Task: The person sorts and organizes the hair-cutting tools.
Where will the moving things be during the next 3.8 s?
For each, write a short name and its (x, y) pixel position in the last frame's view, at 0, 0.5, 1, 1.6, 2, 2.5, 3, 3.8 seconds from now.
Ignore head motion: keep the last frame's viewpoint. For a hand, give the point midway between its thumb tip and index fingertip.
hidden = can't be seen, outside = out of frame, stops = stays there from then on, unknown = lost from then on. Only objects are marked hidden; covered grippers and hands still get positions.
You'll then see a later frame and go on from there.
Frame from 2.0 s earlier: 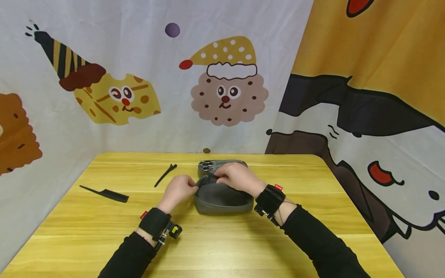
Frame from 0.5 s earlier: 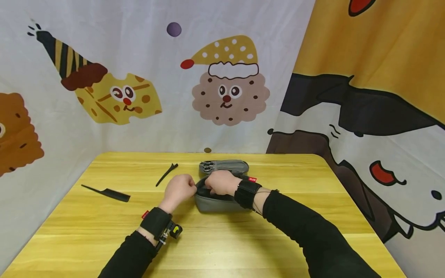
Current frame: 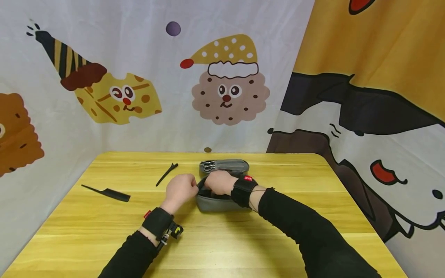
right hand: (213, 194) (216, 193) (213, 193) (211, 190) (210, 190) (214, 190) (213, 187) (222, 181)

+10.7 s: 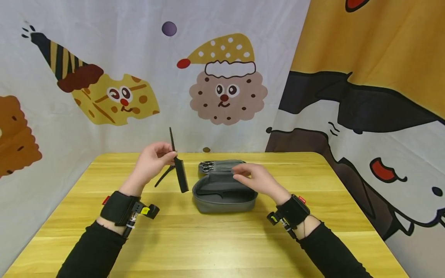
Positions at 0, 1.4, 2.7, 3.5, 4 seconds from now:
black rat-tail comb: (178, 164) (218, 183) (227, 175) (235, 179) (236, 184)
left hand: (176, 154) (218, 176) (209, 174) (196, 182) (196, 186)
right hand: (234, 175) (221, 161) (221, 161) (220, 170) (217, 174)

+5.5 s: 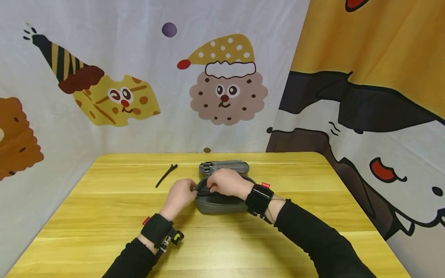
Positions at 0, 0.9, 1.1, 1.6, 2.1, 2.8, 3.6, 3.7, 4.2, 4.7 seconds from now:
right hand: (210, 191) (209, 196) (209, 196) (209, 197) (205, 189) (227, 183) (252, 181) (253, 182) (254, 188) (255, 189)

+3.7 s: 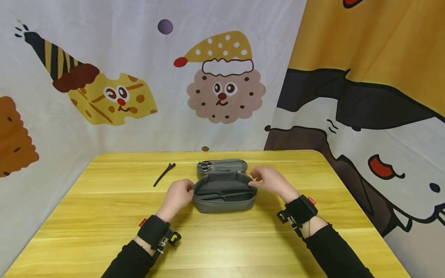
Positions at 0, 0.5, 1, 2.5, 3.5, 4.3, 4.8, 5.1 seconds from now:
long black hair clip: (164, 173) (164, 173) (164, 173) (165, 172) (165, 172) (166, 167) (173, 164) (178, 164)
left hand: (195, 190) (195, 190) (196, 190) (160, 179) (156, 183) (159, 177) (166, 174) (172, 174)

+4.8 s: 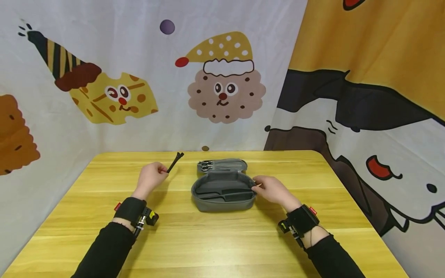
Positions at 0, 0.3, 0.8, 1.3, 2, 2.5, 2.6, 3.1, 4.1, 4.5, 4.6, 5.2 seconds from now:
long black hair clip: (173, 164) (178, 164) (191, 164) (210, 166) (224, 172) (223, 172) (223, 171) (225, 167) (222, 171) (222, 175) (223, 175) (219, 181)
left hand: (166, 173) (172, 174) (187, 175) (205, 178) (220, 184) (220, 185) (220, 184) (205, 178) (194, 184) (195, 187) stops
right hand: (254, 184) (251, 177) (239, 176) (230, 170) (225, 172) (224, 171) (225, 171) (227, 166) (221, 173) (224, 178) (225, 178) (224, 182)

